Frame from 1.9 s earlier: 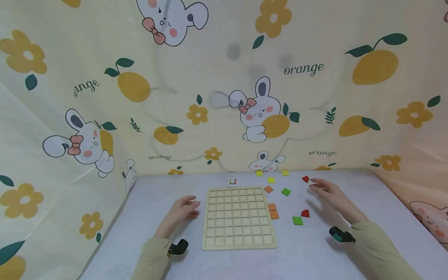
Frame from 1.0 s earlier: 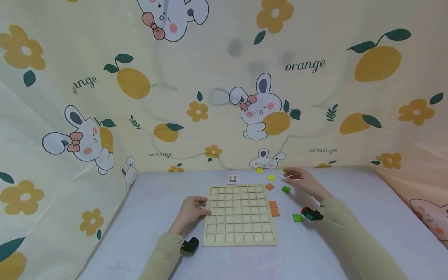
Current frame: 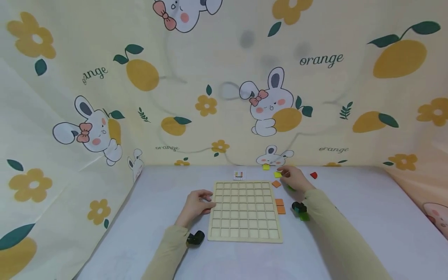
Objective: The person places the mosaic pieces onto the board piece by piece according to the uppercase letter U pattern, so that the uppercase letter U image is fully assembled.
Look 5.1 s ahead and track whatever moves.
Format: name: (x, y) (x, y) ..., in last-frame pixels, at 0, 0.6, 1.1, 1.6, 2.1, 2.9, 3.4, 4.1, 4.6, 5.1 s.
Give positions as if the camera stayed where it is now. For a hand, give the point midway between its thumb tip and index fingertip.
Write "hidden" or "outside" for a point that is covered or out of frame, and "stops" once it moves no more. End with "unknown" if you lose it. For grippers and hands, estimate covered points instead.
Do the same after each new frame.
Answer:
yellow square tile: (278, 175) (278, 176) (275, 176) (251, 179) (235, 189) (230, 192) stops
right hand: (283, 174) (283, 176) (280, 175) (256, 179) (240, 189) (234, 192) (234, 192) (239, 189) (275, 171) (286, 168)

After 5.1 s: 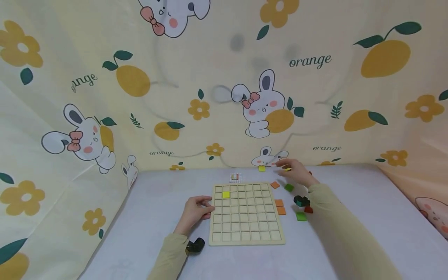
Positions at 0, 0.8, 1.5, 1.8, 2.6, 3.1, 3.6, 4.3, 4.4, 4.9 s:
yellow square tile: (262, 169) (262, 168) (259, 171) (258, 171) (257, 172) (240, 184) (229, 200) (226, 202) stops
right hand: (281, 168) (267, 170) (264, 172) (263, 171) (262, 171) (244, 183) (234, 200) (230, 202) stops

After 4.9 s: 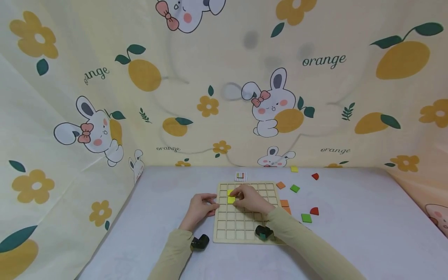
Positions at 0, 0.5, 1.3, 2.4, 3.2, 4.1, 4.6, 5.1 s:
yellow square tile: (294, 169) (294, 169) hidden (294, 169) (296, 175) (271, 180) (246, 196) (232, 206)
right hand: (235, 199) (235, 199) (274, 171) (298, 171) (299, 176) (275, 180) (250, 195) (236, 206)

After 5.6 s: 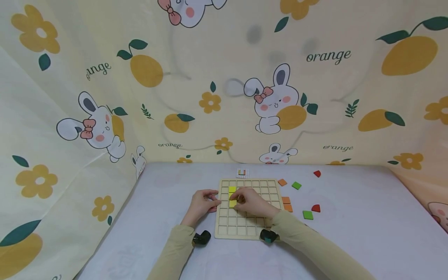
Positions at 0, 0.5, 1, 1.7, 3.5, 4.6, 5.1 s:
red quarter-circle tile: (316, 208) (316, 208) (316, 208) hidden (316, 209) (306, 197) (271, 195)
right hand: (236, 203) (236, 203) (237, 202) (284, 192) (319, 209) (309, 193) (274, 192)

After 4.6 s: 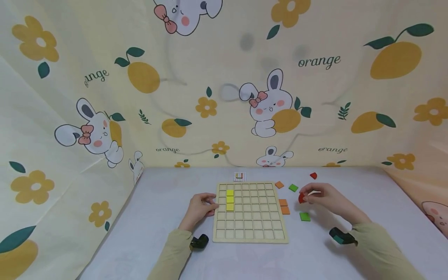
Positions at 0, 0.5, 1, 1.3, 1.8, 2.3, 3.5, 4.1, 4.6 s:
red quarter-circle tile: (302, 198) (268, 197) (241, 208) (233, 212) stops
right hand: (305, 195) (271, 194) (243, 205) (235, 209) (233, 210) (233, 211) stops

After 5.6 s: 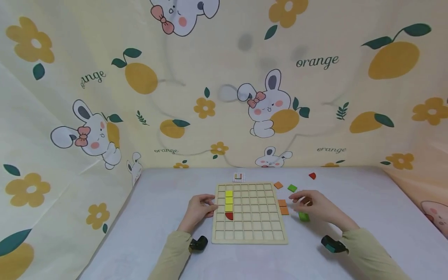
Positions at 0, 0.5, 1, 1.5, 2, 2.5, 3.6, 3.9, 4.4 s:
green square tile: (304, 216) (304, 216) (304, 217) (304, 217) (304, 217) (292, 201) (241, 215) stops
right hand: (295, 204) (308, 213) (307, 214) (308, 216) (309, 216) (297, 200) (247, 215) stops

